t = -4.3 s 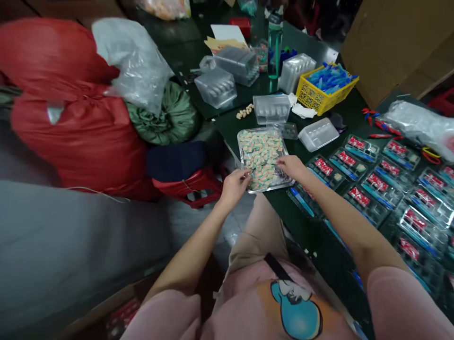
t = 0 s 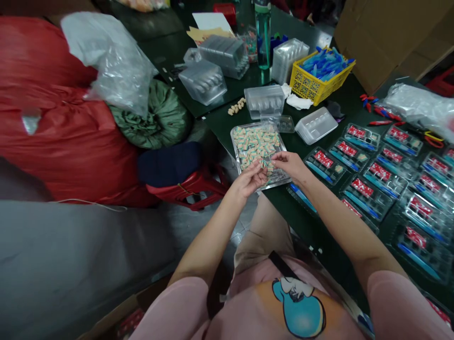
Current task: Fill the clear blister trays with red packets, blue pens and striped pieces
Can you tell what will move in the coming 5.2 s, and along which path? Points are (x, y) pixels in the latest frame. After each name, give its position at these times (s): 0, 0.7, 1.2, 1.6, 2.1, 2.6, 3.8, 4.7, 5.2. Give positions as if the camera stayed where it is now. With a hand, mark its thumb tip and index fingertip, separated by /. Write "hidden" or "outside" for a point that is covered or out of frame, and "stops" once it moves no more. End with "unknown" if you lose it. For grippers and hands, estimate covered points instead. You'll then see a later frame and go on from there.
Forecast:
small tan and green striped piece: (269, 163) (297, 147) (437, 166) outside outside outside hidden hidden hidden
left hand: (263, 166)/(260, 160) (295, 154)/(289, 149) (396, 165)/(388, 156) (381, 167)/(372, 161) unknown
right hand: (270, 162)/(270, 161) (295, 151)/(297, 150) (436, 167)/(437, 166) outside outside outside (276, 166)/(272, 164) (274, 165)/(278, 160) (270, 164)/(272, 160)

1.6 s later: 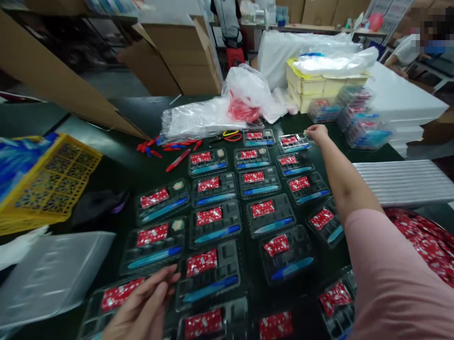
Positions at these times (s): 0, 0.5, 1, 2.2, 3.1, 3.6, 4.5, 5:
right hand: (305, 133)/(307, 132) (299, 135)/(301, 135) (303, 138)/(300, 137) outside outside outside outside outside

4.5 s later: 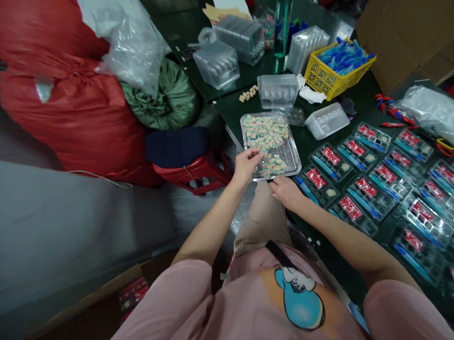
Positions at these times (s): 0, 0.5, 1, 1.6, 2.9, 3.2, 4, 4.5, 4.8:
small tan and green striped piece: hidden hidden hidden (269, 156) (320, 155) (422, 181) outside outside outside
left hand: (266, 153)/(262, 152) (265, 155)/(259, 153) (263, 157)/(257, 155) (271, 160)/(266, 154) (316, 160)/(313, 152) (359, 178)/(362, 168) (369, 178)/(366, 172) (367, 178)/(365, 173) (362, 177)/(358, 170)
right hand: (271, 195)/(271, 189) (282, 157)/(279, 157) (277, 158)/(275, 157) (270, 156)/(270, 154) (318, 158)/(320, 155) (419, 183)/(421, 179) outside outside outside

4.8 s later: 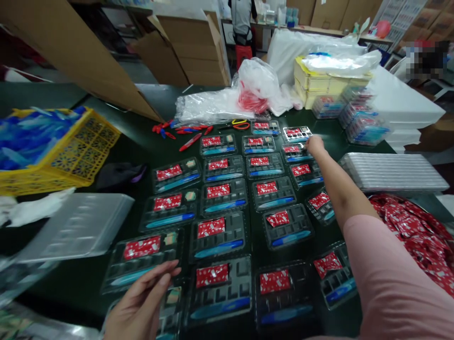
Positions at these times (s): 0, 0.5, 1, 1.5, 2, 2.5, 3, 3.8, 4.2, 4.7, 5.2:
small tan and green striped piece: hidden hidden hidden hidden hidden hidden hidden hidden outside outside (171, 277)
left hand: (169, 277)/(166, 266) outside outside outside outside outside outside outside outside outside outside/(110, 328)
right hand: (306, 147)/(306, 146) (189, 223)/(190, 219) outside outside outside outside outside outside outside outside (170, 287)/(174, 272)

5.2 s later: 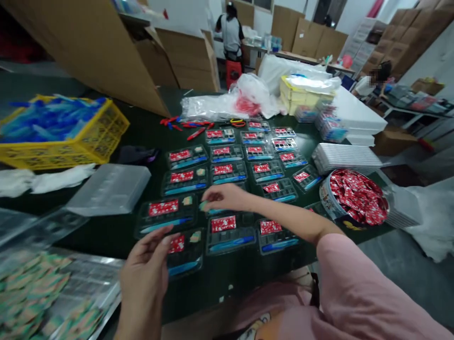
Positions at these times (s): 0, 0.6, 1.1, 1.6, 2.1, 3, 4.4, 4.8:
small tan and green striped piece: (204, 205) (300, 149) (298, 154) (300, 154) hidden hidden hidden hidden
left hand: (176, 239)/(166, 231) (195, 222)/(190, 214) (199, 219)/(194, 212) (185, 228)/(182, 223) (103, 309)/(106, 299) outside/(86, 337) outside outside
right hand: (204, 210)/(204, 204) (300, 151)/(302, 150) (298, 154)/(299, 153) (301, 154)/(300, 154) unknown

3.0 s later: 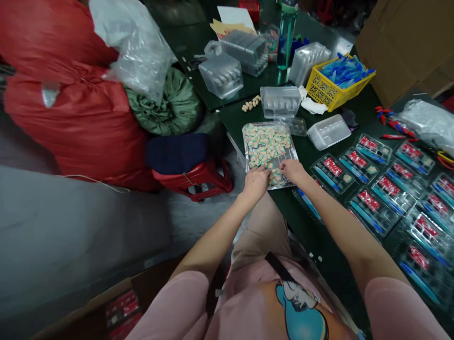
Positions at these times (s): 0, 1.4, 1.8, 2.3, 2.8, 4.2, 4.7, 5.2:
small tan and green striped piece: hidden (279, 160) (279, 162) (271, 158) (326, 166) outside hidden hidden
left hand: (269, 176)/(271, 175) (275, 164)/(270, 164) (274, 164)/(270, 159) (272, 162)/(267, 158) (324, 168)/(320, 163) (365, 195)/(358, 187) (337, 178)/(333, 173) (267, 173)/(268, 169)
right hand: (280, 172)/(279, 172) (283, 159)/(283, 160) (280, 162)/(280, 162) (273, 161)/(272, 162) (327, 169)/(327, 167) (453, 211)/(452, 211) unknown

